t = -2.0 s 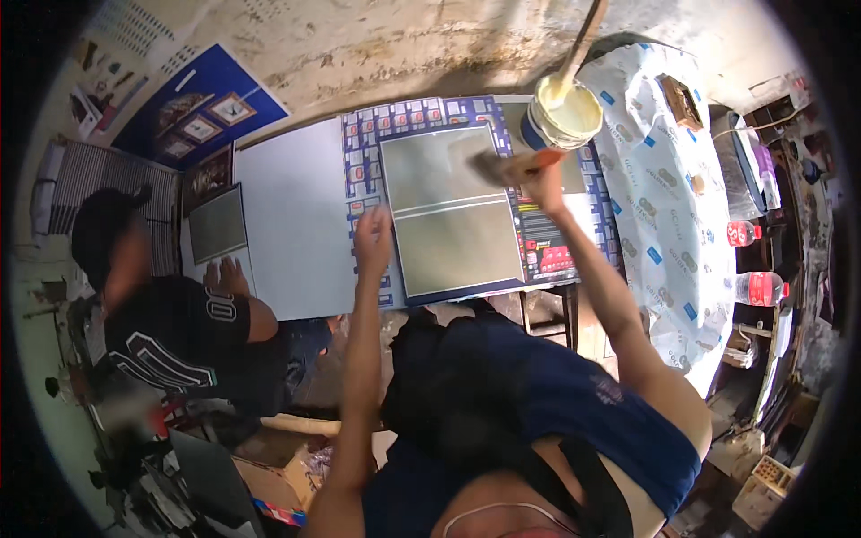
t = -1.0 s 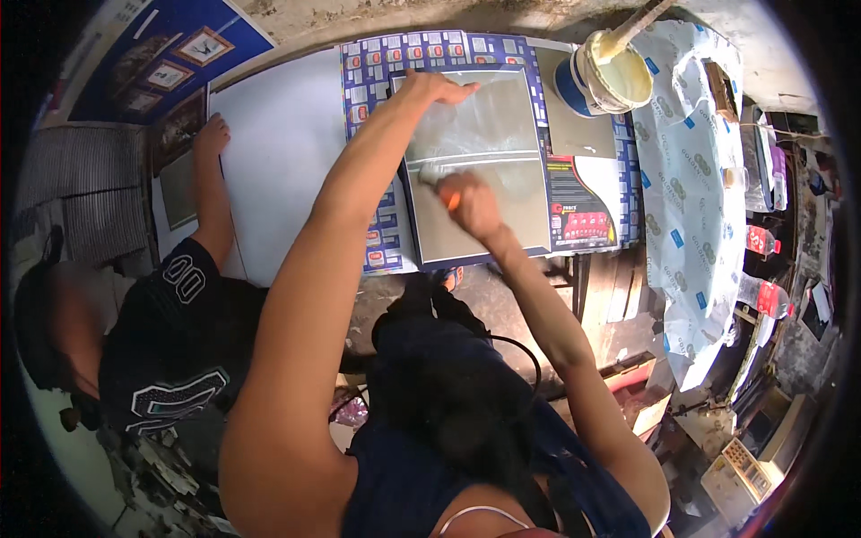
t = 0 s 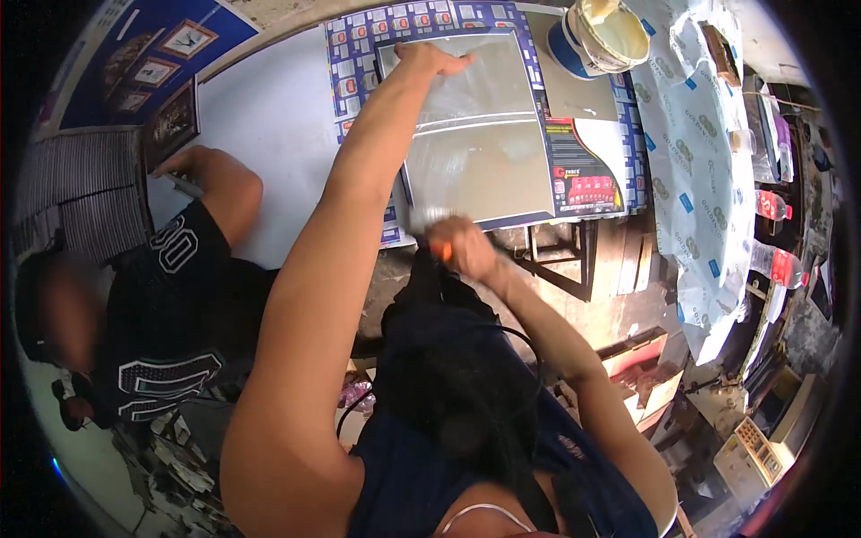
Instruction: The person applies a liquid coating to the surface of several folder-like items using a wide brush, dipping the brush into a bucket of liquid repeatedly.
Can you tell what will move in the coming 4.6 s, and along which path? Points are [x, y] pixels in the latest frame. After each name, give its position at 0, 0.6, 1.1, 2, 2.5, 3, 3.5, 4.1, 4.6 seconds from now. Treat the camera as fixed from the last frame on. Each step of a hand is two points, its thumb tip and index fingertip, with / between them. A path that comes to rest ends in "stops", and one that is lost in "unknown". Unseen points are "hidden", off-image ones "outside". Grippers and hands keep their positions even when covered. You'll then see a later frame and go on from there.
wide brush with orange-tipped handle: [436, 234] [467, 187] [543, 251] [493, 172] [560, 204] [622, 202] [569, 120] [478, 37] [392, 32]
left hand: [474, 51]/[445, 34] [468, 59]/[446, 38] [445, 70]/[426, 56] [433, 254]/[421, 219] [433, 255]/[420, 219] [436, 247]/[421, 212] [493, 238]/[482, 205] [503, 239]/[484, 210] [506, 235]/[489, 209]
right hand: [448, 238]/[436, 228] [480, 195]/[469, 179] [540, 260]/[543, 249] [493, 164]/[494, 163] [550, 193]/[551, 197] [608, 184]/[611, 197] [554, 120]/[562, 119] [471, 37]/[470, 26] [375, 31]/[385, 24]

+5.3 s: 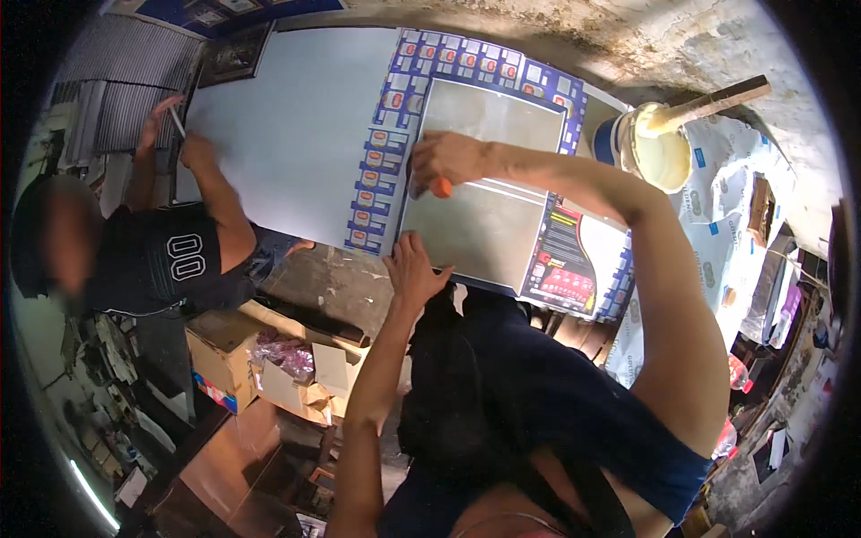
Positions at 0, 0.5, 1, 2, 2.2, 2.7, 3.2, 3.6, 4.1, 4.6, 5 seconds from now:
wide brush with orange-tipped handle: [430, 176] [509, 163] [535, 264] [542, 388] [556, 398] [578, 304] [524, 81] [544, 172] [546, 327] [589, 393] [719, 306]
grey-lined dark blue book cover: [483, 184] [483, 184] [483, 184] [483, 184] [484, 183] [455, 177] [456, 182] [452, 186] [443, 183] [325, 162] [227, 144]
left hand: [450, 263]/[416, 229] [446, 266]/[415, 231] [440, 263]/[408, 226] [430, 189]/[410, 179] [435, 152]/[412, 140] [398, 154]/[391, 151] [389, 162]/[384, 164] [387, 164]/[387, 161] [380, 157]/[376, 159] [292, 144]/[280, 141] [524, 210]/[529, 178]
right hand: [431, 179]/[424, 176] [515, 176]/[504, 166] [534, 267]/[518, 260] [542, 384]/[546, 375] [562, 393]/[565, 389] [575, 294]/[581, 285] [507, 62]/[521, 69] [535, 161]/[554, 161] [550, 315]/[553, 316] [595, 401]/[596, 389] [725, 327]/[723, 306]

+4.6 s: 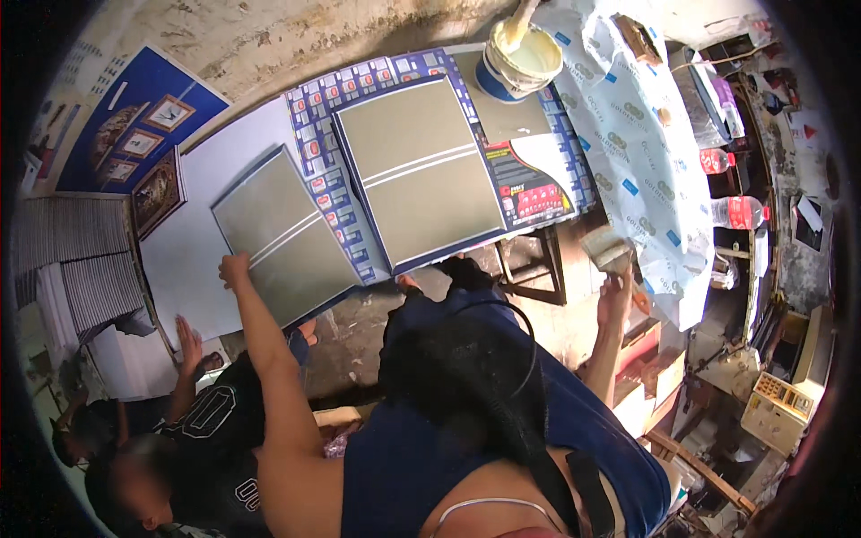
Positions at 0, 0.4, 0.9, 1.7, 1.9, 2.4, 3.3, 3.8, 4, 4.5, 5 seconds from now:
wide brush with orange-tipped handle: [619, 265] [648, 108] [640, 83] [526, 24] [525, 35] [499, 18] [490, 157] [478, 213] [548, 198] [446, 153] [439, 120]
grey-lined dark blue book cover: [282, 238] [190, 266] stops
left hand: [246, 243]/[235, 247] [461, 165]/[448, 140] [479, 150]/[459, 140] [389, 381]/[373, 391] [403, 368]/[388, 372] [395, 257]/[372, 245] [427, 259]/[399, 201] [418, 255]/[392, 195] [418, 256]/[388, 199] [431, 256]/[386, 220] [431, 260]/[388, 224]
right hand: [628, 266]/[621, 258] [664, 116]/[650, 106] [656, 89]/[641, 82] [528, 11]/[538, 19] [514, 20]/[524, 33] [491, 25]/[486, 11] [477, 155]/[477, 151] [484, 204]/[490, 203] [538, 189]/[542, 187] [446, 149]/[441, 143] [444, 104]/[439, 101]

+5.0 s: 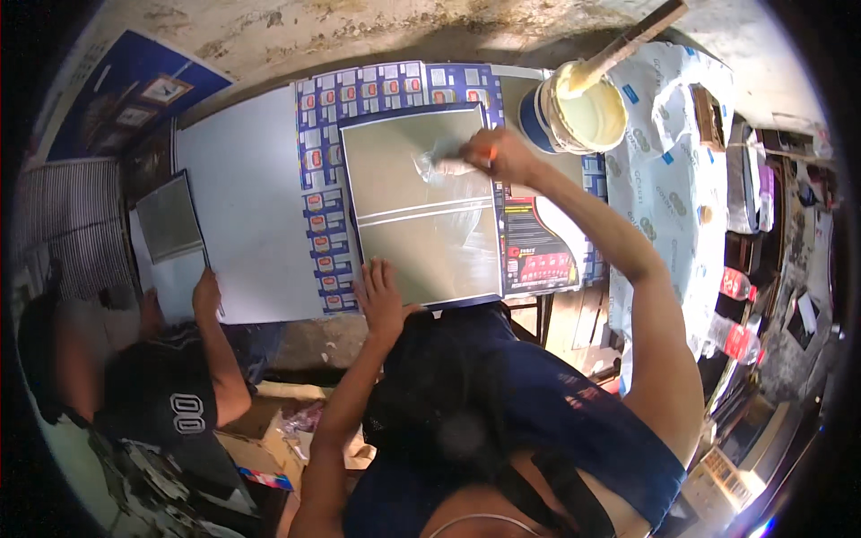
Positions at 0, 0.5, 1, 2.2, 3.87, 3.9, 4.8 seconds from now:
wide brush with orange-tipped handle: [464, 160] [426, 102] [349, 82] [414, 134] [474, 149] [467, 166] [366, 193]
right hand: [475, 142]/[470, 137] [423, 100]/[425, 89] [343, 101]/[349, 87] [419, 145]/[410, 135] [467, 158]/[464, 149] [459, 176]/[458, 165] [358, 182]/[357, 166]

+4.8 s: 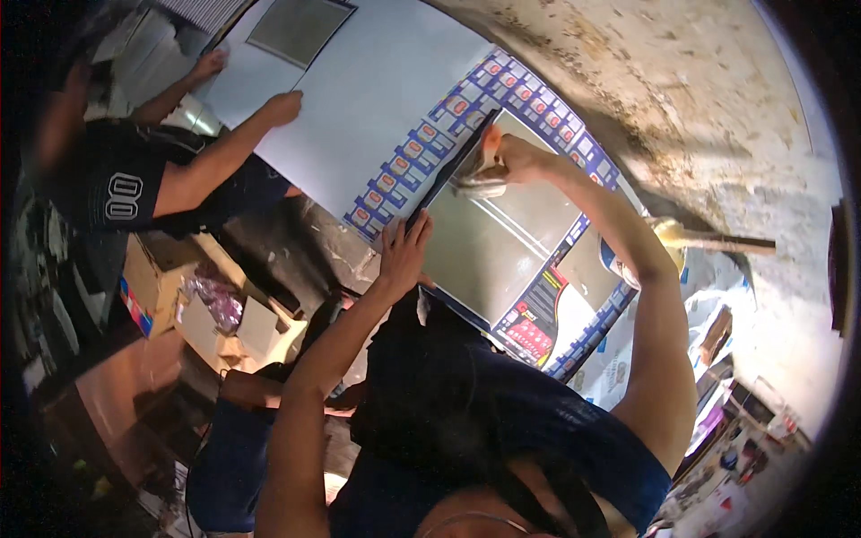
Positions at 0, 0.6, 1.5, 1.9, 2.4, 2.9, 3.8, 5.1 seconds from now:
wide brush with orange-tipped handle: [484, 167] [493, 212] [508, 284] [509, 348] [410, 247] [397, 212] [395, 240] [499, 262]
left hand: [429, 279]/[428, 213] [425, 280]/[432, 217] [418, 270]/[420, 206] [462, 228]/[449, 173] [548, 202]/[540, 176] [542, 178]/[529, 147] [553, 197]/[540, 164] [558, 200]/[547, 173]
right hand: [491, 155]/[496, 144] [505, 216]/[494, 210] [499, 291]/[508, 287] [506, 356]/[511, 349] [422, 253]/[422, 237] [400, 213]/[403, 215] [395, 246]/[399, 225] [491, 266]/[499, 247]

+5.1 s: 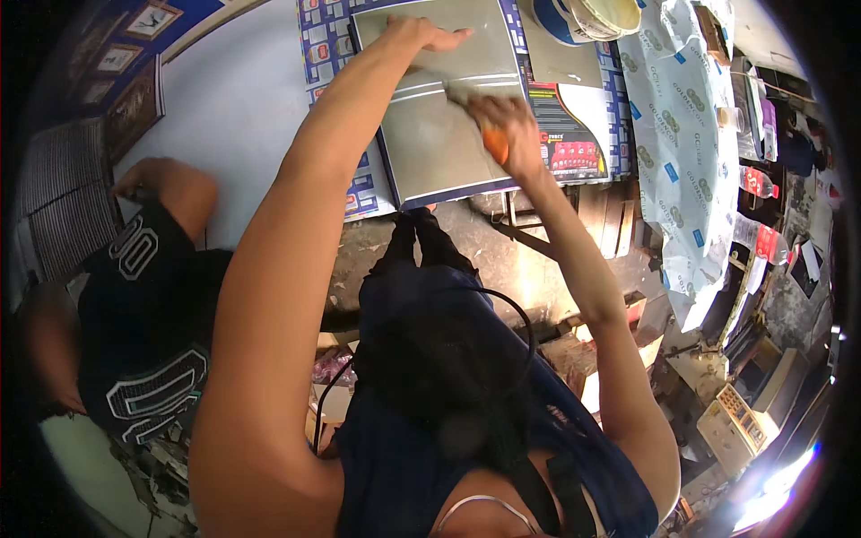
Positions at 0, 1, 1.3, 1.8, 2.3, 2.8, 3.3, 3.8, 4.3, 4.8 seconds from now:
wide brush with orange-tipped handle: [478, 118] [544, 178] [530, 177] [449, 193] [402, 144] [387, 178] [379, 244] [458, 184] [568, 190] [458, 74]
left hand: [465, 28]/[434, 21] [422, 232]/[404, 195] [439, 108]/[425, 90] [464, 59]/[439, 55] [473, 55]/[453, 48] [478, 56]/[458, 40] [469, 51]/[449, 43] [411, 206]/[398, 185] [404, 201]/[388, 188] [352, 83]/[344, 93]
right hand: [476, 128]/[464, 108] [537, 170]/[547, 184] [528, 173]/[526, 165] [455, 191]/[442, 173] [400, 166]/[387, 147] [383, 193]/[373, 176] [393, 238]/[381, 222] [464, 176]/[471, 176] [556, 166]/[559, 182] [467, 75]/[473, 78]

